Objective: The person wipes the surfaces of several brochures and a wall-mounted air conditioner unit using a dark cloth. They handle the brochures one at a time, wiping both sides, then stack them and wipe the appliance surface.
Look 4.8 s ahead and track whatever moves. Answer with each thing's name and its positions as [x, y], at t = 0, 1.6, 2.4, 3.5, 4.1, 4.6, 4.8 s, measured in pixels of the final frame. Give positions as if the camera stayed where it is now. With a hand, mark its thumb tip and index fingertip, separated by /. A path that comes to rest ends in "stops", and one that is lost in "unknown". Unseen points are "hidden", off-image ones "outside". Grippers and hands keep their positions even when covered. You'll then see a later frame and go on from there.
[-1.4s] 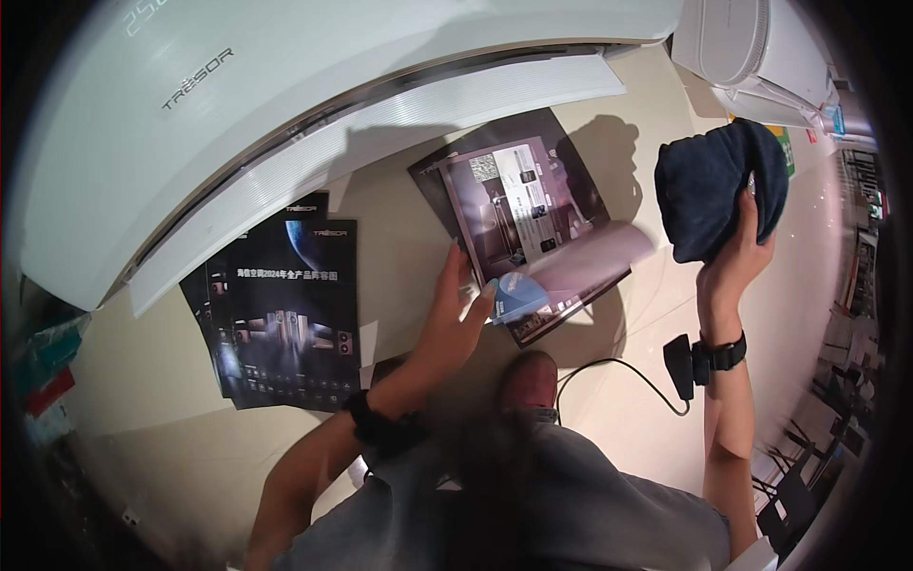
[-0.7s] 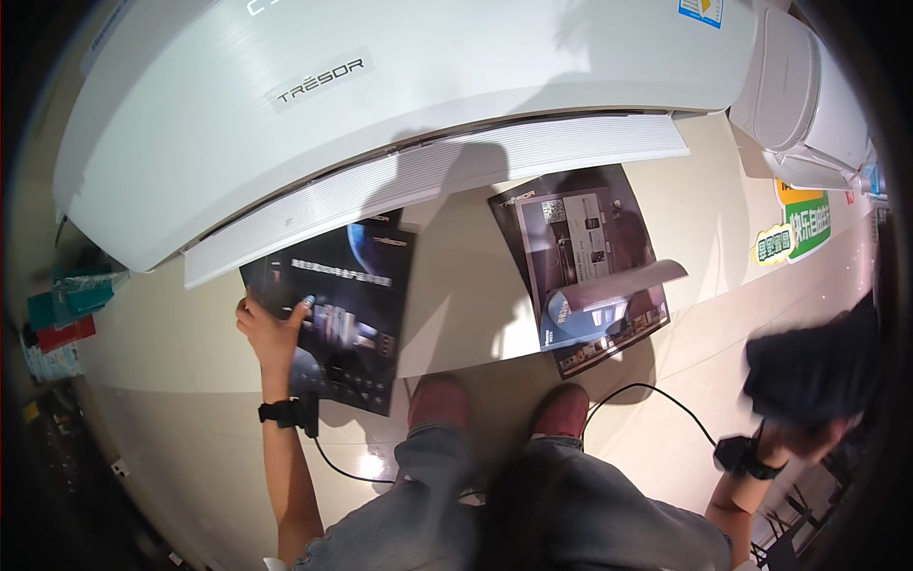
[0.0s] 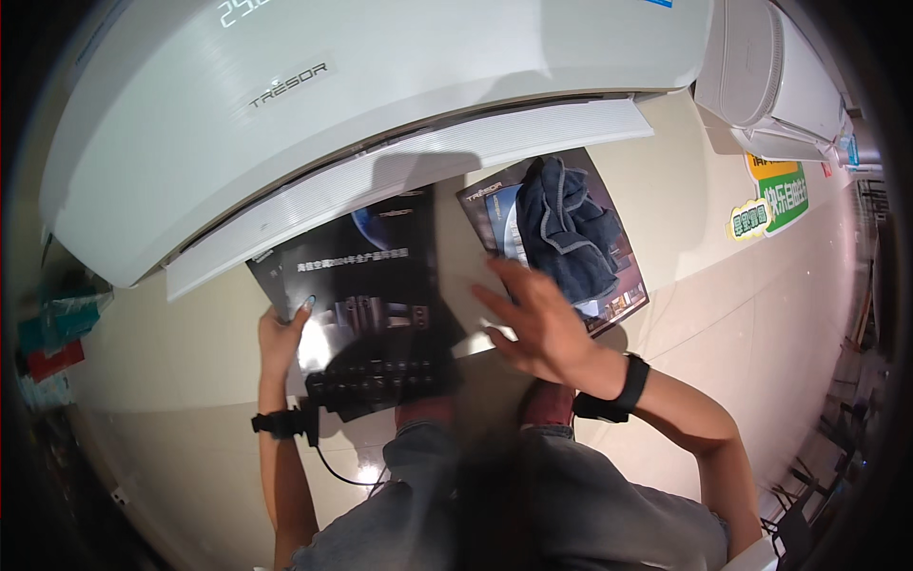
dark blue cloth: [568, 231] [568, 231] [564, 208] [607, 425] [752, 401] [597, 263] [591, 263]
stack of black brochures: [364, 303] [443, 372] [434, 318] [406, 289] [497, 283] [497, 288] [505, 289]
stack of purple-brown brochures: [553, 246] [553, 246] [553, 246] [553, 246] [553, 246] [559, 189] [560, 189]
left hand: [305, 306]/[299, 302] [347, 342]/[355, 319] [360, 332]/[352, 301] [286, 329]/[336, 292] [397, 278]/[415, 283] [431, 285]/[443, 284] [440, 286]/[448, 281]
right hand: [492, 332]/[481, 281] [505, 379]/[482, 342] [578, 223]/[577, 186] [568, 395]/[532, 389] [854, 426]/[833, 391] [614, 224]/[635, 200] [598, 231]/[622, 209]

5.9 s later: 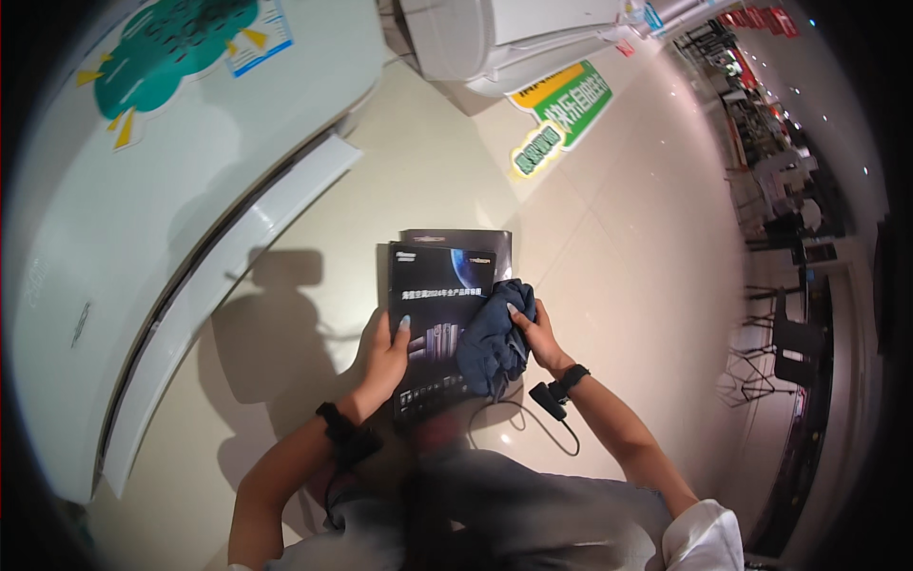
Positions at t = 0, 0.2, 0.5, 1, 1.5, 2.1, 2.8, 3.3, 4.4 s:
dark blue cloth: [496, 338] [519, 352] [559, 321] [414, 334] [357, 320] [388, 234] [415, 165] [405, 183] [395, 254]
stack of black brochures: [445, 325] [476, 332] [494, 336] [500, 340] stops
stack of purple-brown brochures: [456, 241] [509, 265] [528, 273] [539, 372] stops
left hand: [406, 323]/[403, 307] [452, 316]/[446, 302] [472, 331]/[451, 298] [411, 364]/[323, 312] [336, 346]/[292, 293] [383, 273]/[363, 216] [403, 148]/[384, 117] [403, 189]/[388, 153] [391, 287]/[386, 242]
right hand: [511, 308]/[514, 300] [539, 322]/[544, 320] [576, 318]/[581, 316] [537, 377]/[522, 373] [372, 257]/[363, 214] [396, 218]/[408, 177] [390, 105]/[387, 82] [409, 143]/[415, 117] [409, 227]/[427, 196]

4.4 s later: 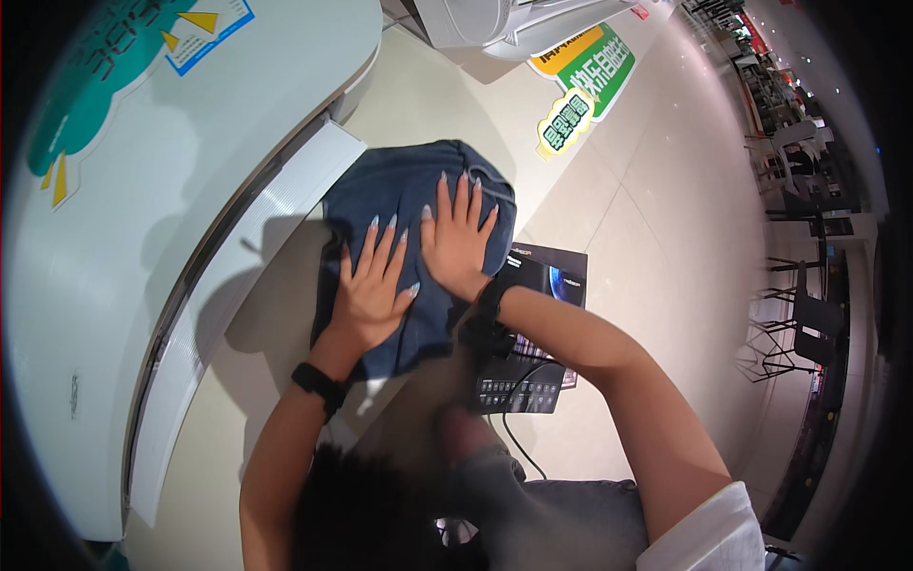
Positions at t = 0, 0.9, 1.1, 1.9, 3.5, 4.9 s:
dark blue cloth: [414, 250] [429, 156] [411, 181] [311, 372] [276, 429] [212, 542]
left hand: [411, 289]/[401, 239] [431, 167]/[412, 126] [416, 217]/[394, 168] [289, 397]/[248, 356] [308, 481]/[278, 458] [197, 533]/[172, 532]
right hand: [427, 216]/[445, 179] [432, 101]/[436, 73] [417, 140]/[423, 104] [288, 345]/[261, 305] [340, 412]/[289, 418] [216, 534]/[185, 533]

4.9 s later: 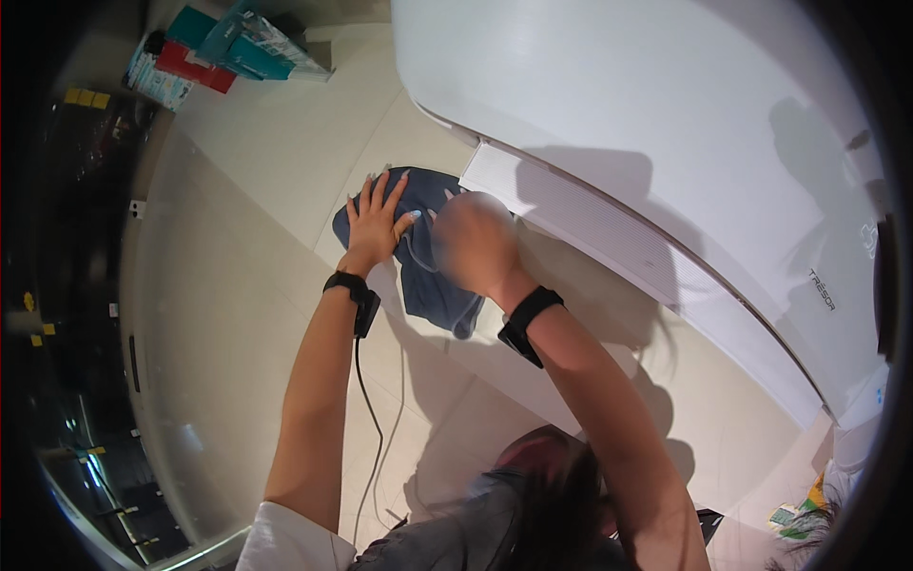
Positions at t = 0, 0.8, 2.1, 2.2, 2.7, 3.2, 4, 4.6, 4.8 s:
dark blue cloth: [418, 243] [532, 366] [548, 305] [566, 304] [654, 421] [665, 435] [713, 402] [673, 459] [687, 468]
left hand: [414, 217]/[402, 178] [516, 370]/[519, 320] [552, 256]/[550, 217] [571, 252]/[566, 213] [634, 432]/[667, 389] [615, 432]/[662, 414] [678, 397]/[710, 357] [623, 439]/[668, 432] [649, 424]/[684, 426]
right hand: [443, 258]/[434, 213] [550, 427]/[548, 379] [561, 328]/[580, 285] [588, 314]/[607, 273] [669, 458]/[674, 422] [665, 465]/[688, 435] [722, 403]/[747, 379] [709, 453]/[737, 434] [747, 425]/[757, 408]

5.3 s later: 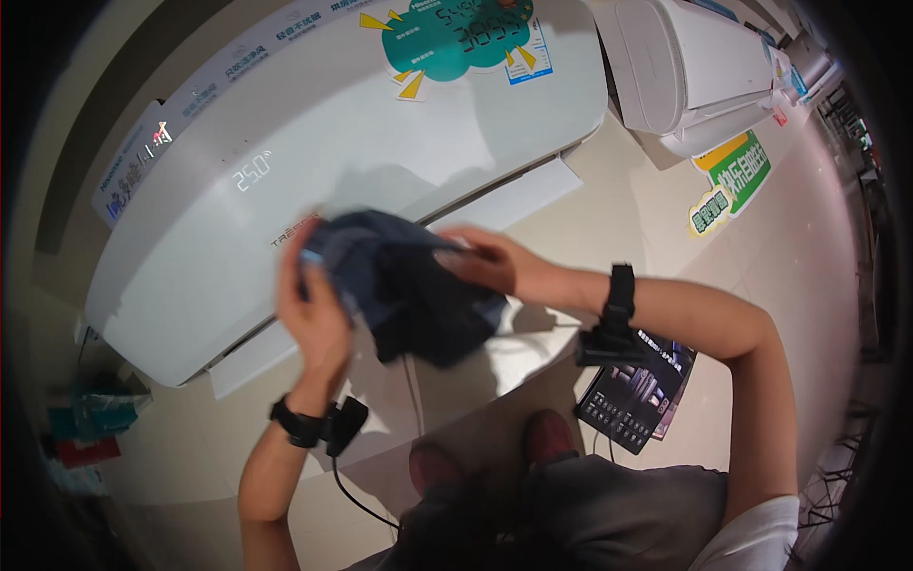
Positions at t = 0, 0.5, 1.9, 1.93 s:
dark blue cloth: [407, 283] [231, 291] [524, 241] [524, 242]
left hand: [310, 264]/[307, 225] [163, 282]/[153, 255] [471, 279]/[465, 256] [471, 278]/[464, 255]
right hand: [440, 265]/[427, 244] [338, 332]/[331, 285] [527, 231]/[517, 201] [526, 231]/[517, 200]

